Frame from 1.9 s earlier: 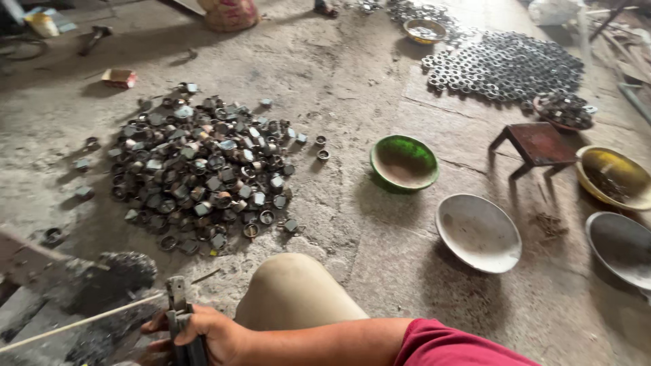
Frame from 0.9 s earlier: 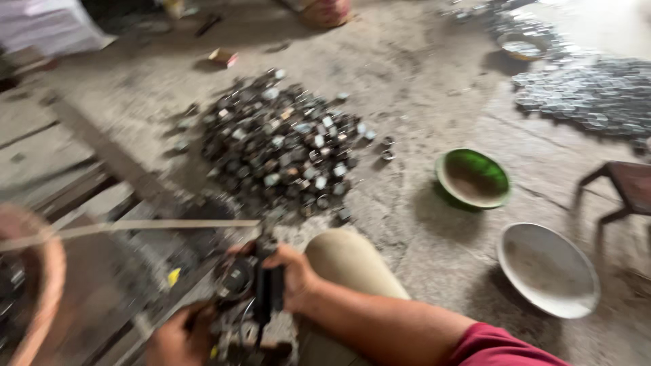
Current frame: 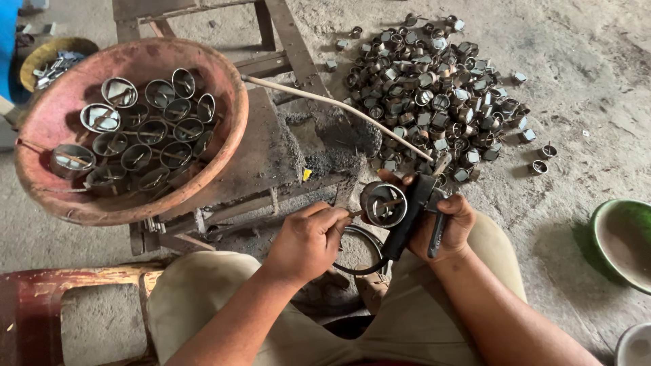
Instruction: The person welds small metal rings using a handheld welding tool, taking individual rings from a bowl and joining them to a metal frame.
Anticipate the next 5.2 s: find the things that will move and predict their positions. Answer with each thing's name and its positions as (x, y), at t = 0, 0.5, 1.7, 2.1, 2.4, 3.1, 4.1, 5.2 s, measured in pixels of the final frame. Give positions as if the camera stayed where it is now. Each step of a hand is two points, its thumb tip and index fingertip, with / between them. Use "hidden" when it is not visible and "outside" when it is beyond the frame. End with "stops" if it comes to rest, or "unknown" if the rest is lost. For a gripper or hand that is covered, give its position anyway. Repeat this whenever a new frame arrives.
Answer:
black welding electrode holder with rod: (417, 205) (415, 207) (432, 210) (443, 209) (444, 222) stops
small metal ring with pin: (384, 204) (383, 206) (291, 160) (282, 153) (280, 154) (277, 154) hidden (276, 151)
left hand: (346, 221)/(347, 219) (344, 223)/(345, 219) (284, 175)/(275, 164) (270, 167)/(262, 160) (260, 170)/(262, 165) (254, 171)/(255, 155) (258, 168)/(254, 162) (256, 168)/(255, 167)
right hand: (444, 204)/(406, 179) (441, 207)/(404, 180) (437, 192)/(428, 181) (422, 215)/(440, 199) (417, 238)/(438, 214) (417, 248)/(436, 218) (417, 240)/(435, 217) (416, 241)/(436, 215)

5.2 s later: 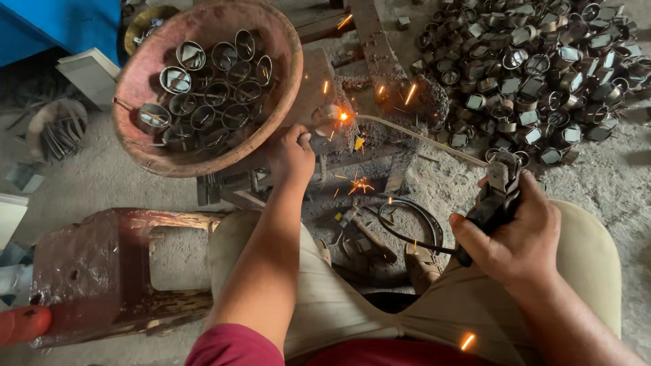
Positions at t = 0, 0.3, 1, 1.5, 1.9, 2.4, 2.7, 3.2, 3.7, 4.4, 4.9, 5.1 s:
black welding electrode holder with rod: (493, 203) (491, 203) (494, 201) (505, 188) (522, 183) (533, 174) (536, 175) (510, 185) (509, 190) (512, 193) (492, 191) (484, 189)
small metal ring with pin: (328, 120) (328, 120) (330, 119) (328, 118) (330, 126) (448, 60) (512, 48) hidden hidden hidden hidden hidden
small metal ring with pin: (175, 79) (175, 79) (175, 79) (175, 79) (175, 79) (175, 79) (175, 79) (175, 79) (175, 79) (178, 96) (182, 62) (278, 100)
left hand: (306, 135)/(306, 135) (308, 134)/(308, 133) (308, 134)/(307, 133) (306, 135)/(304, 132) (311, 137)/(308, 133) (397, 113)/(395, 75) (361, 160)/(362, 130) (205, 151)/(204, 143) (173, 106)/(168, 108) (175, 111)/(165, 104) (174, 82)/(165, 67) (263, 122)/(255, 115)
right hand: (459, 218)/(486, 192) (455, 217)/(481, 195) (459, 212)/(482, 189) (473, 199)/(492, 182) (558, 154)/(542, 162) (573, 154)/(562, 157) (576, 156)/(563, 158) (541, 157)/(527, 162) (527, 149)/(502, 153) (532, 163)/(512, 164) (518, 166)/(500, 169) (506, 165)/(491, 164)

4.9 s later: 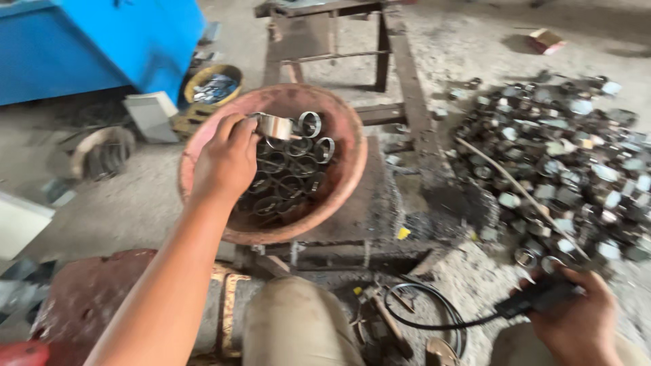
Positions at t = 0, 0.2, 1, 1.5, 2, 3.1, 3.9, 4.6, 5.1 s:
black welding electrode holder with rod: (544, 293) (540, 292) (584, 313) (567, 313) (564, 313) (561, 314) (555, 313) stops
small metal ring with pin: (275, 127) (366, 182) (384, 187) stops
left hand: (256, 139)/(253, 125) (339, 194)/(333, 187) (358, 198)/(358, 193) (358, 197)/(358, 182) (359, 197)/(359, 183) (360, 196)/(362, 182) (358, 197)/(358, 181) (362, 199)/(364, 181) (360, 198)/(359, 182)
right hand: (574, 274)/(553, 271) (566, 273)/(548, 267) (541, 316)/(580, 281) (526, 316)/(580, 276) (524, 313)/(572, 271) (520, 316)/(567, 274) (515, 317)/(571, 279) (511, 317)/(571, 279) (517, 315)/(565, 278)

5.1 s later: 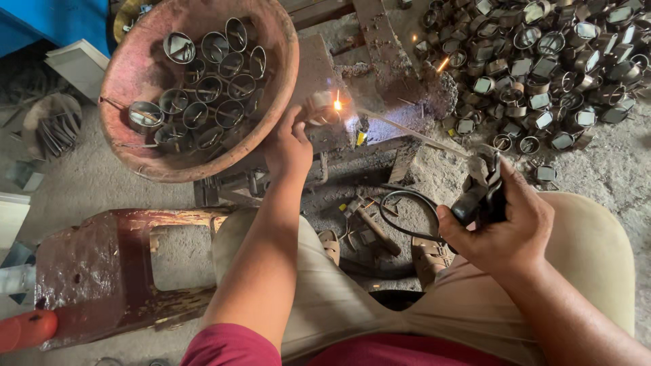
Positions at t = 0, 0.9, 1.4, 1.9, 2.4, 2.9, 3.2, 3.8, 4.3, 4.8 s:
black welding electrode holder with rod: (482, 193) (563, 163) (554, 157) (566, 161) (571, 172) (556, 166) (553, 163) (514, 167) (521, 153) (492, 153)
small metal ring with pin: (322, 108) (323, 116) (413, 106) hidden hidden hidden hidden hidden hidden hidden
small metal ring with pin: (145, 115) (145, 115) (145, 115) (145, 115) (145, 115) (154, 124) (158, 128) (207, 96) (333, 116) (321, 110)
left hand: (302, 124)/(297, 107) (304, 127)/(301, 127) (400, 104)/(392, 94) (382, 242)/(385, 193) (315, 262)/(321, 228) (142, 116)/(136, 110) (142, 126)/(134, 116) (192, 132)/(179, 114) (321, 126)/(315, 118) (301, 128)/(300, 121)
right hand: (446, 207)/(490, 160) (622, 134)/(577, 143) (605, 129)/(579, 136) (612, 137)/(586, 142) (615, 149)/(600, 145) (574, 144)/(550, 146) (586, 141)/(559, 149) (536, 139)/(518, 147) (512, 145)/(513, 143) (469, 166)/(509, 128)

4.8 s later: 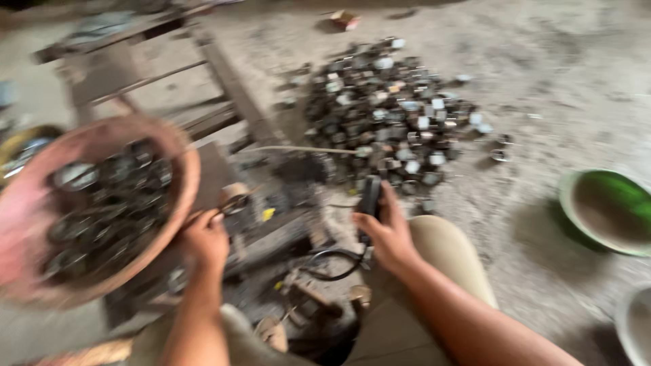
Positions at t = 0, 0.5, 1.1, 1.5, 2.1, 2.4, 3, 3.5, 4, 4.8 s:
black welding electrode holder with rod: (371, 201) (370, 211) (365, 216) (364, 218) (359, 219) (377, 199) (362, 215) stops
right hand: (357, 214)/(377, 182) (346, 250)/(381, 189) (348, 258)/(373, 193) (341, 261)/(369, 195) (340, 263)/(366, 195) (358, 240)/(372, 190) (344, 262)/(374, 192) (342, 261)/(370, 192) (342, 256)/(369, 192) (341, 262)/(372, 194)

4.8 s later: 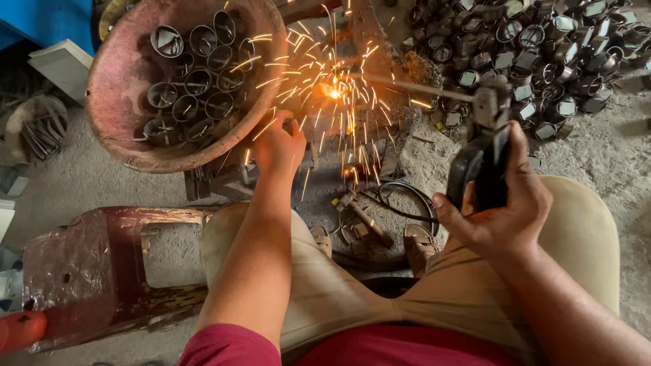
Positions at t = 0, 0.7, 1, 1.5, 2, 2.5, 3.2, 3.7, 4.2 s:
black welding electrode holder with rod: (486, 153) (480, 152) (502, 149) (492, 153) (469, 157) (468, 156) (469, 154) (520, 143) (533, 162)
small metal ring with pin: (320, 99) (319, 100) (319, 100) (320, 110) (319, 108) (319, 108) (318, 106) (317, 107) (330, 209)
left hand: (295, 120)/(289, 117) (298, 122)/(292, 113) (299, 121)/(292, 115) (288, 124)/(291, 119) (288, 123)/(290, 118) (287, 124)/(286, 125) (286, 122)/(286, 124) (290, 123)/(288, 122) (325, 189)/(338, 183)
right hand: (439, 198)/(507, 124) (434, 189)/(506, 126) (447, 181)/(540, 117) (445, 190)/(517, 121) (432, 197)/(485, 120) (434, 197)/(486, 121) (432, 196)/(486, 120) (546, 124)/(521, 122) (571, 140)/(546, 141)

